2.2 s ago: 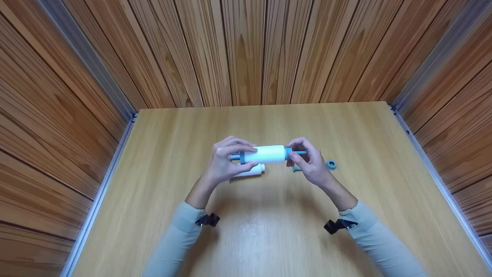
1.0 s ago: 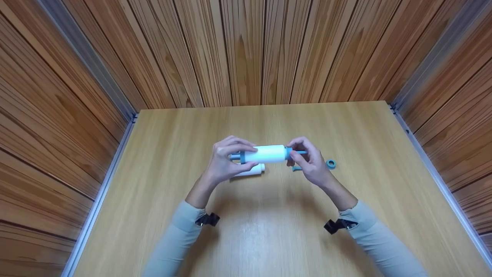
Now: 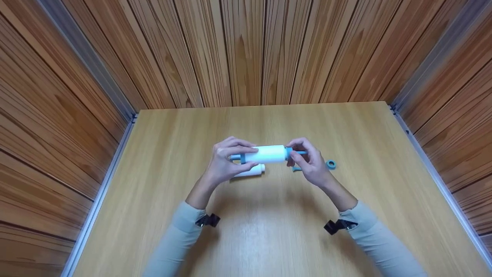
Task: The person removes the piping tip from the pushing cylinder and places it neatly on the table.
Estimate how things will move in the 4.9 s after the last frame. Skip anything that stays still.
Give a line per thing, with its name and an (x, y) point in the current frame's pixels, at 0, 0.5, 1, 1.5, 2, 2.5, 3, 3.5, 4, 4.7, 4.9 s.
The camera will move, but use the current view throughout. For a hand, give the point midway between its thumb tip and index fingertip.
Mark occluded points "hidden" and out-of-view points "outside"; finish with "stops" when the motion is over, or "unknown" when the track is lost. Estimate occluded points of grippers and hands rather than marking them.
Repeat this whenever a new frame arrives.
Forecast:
white piping cylinder with plunger: (260, 155) (260, 154) (260, 155) (260, 156) (260, 155) (259, 155) (253, 156) (249, 158) (248, 165) (245, 177) (244, 180)
left hand: (260, 157) (260, 157) (261, 157) (261, 157) (260, 158) (259, 157) (254, 158) (250, 161) (248, 167) (246, 179) (246, 181)

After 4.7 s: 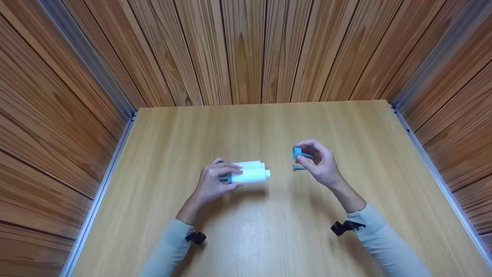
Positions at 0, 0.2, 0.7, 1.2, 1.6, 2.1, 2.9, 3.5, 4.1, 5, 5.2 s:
white piping cylinder with plunger: (244, 176) (244, 180) (243, 186) (243, 190) stops
long blue piping tip: (306, 155) (306, 156) (307, 156) (307, 155) (307, 155) (307, 155) (305, 163) (299, 164) (293, 159) (286, 162) (285, 161)
blue coupler ring: (297, 152) (297, 153) (297, 152) (298, 153) (298, 153) (298, 152) (296, 162) (290, 162) (283, 159) (278, 160) (277, 160)
left hand: (246, 178) (246, 181) (247, 188) (245, 191) (245, 191) (245, 190) (243, 178) (251, 168) (267, 159) (278, 161) (278, 161)
right hand: (301, 153) (301, 154) (302, 154) (302, 154) (302, 154) (302, 153) (300, 162) (294, 164) (288, 160) (282, 161) (281, 161)

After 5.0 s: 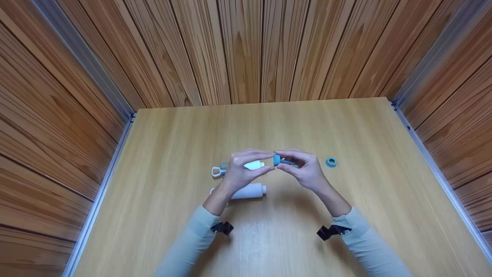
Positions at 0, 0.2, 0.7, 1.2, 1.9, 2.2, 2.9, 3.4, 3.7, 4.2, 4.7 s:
long blue piping tip: (285, 162) (285, 161) (283, 161) (280, 159) (279, 160) (278, 160) stops

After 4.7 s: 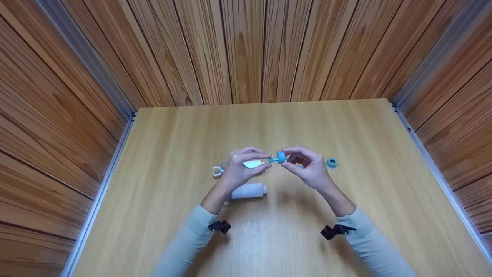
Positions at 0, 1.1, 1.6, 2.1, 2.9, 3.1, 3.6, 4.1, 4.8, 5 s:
long blue piping tip: (276, 160) (282, 159) (294, 159) (304, 165) (308, 176) (309, 180) (305, 186) stops
blue coupler ring: (281, 157) (303, 154) (317, 154) (331, 158) (338, 165) (338, 168) (337, 179) (338, 183) (338, 187) (338, 188)
left hand: (274, 161) (279, 162) (292, 161) (302, 165) (307, 177) (307, 181) (305, 188) stops
right hand: (287, 159) (309, 157) (323, 157) (338, 160) (344, 167) (343, 170) (342, 180) (341, 184) (341, 190) (340, 188)

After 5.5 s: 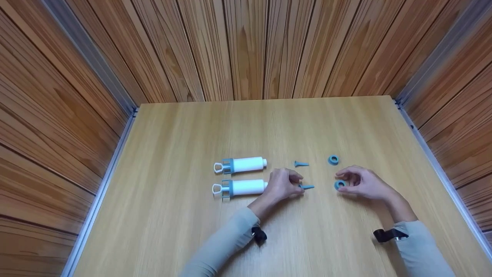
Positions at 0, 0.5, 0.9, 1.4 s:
left hand: (307, 185) (302, 175) (295, 166) (274, 162)
right hand: (342, 184) (344, 173) (344, 163) (342, 161)

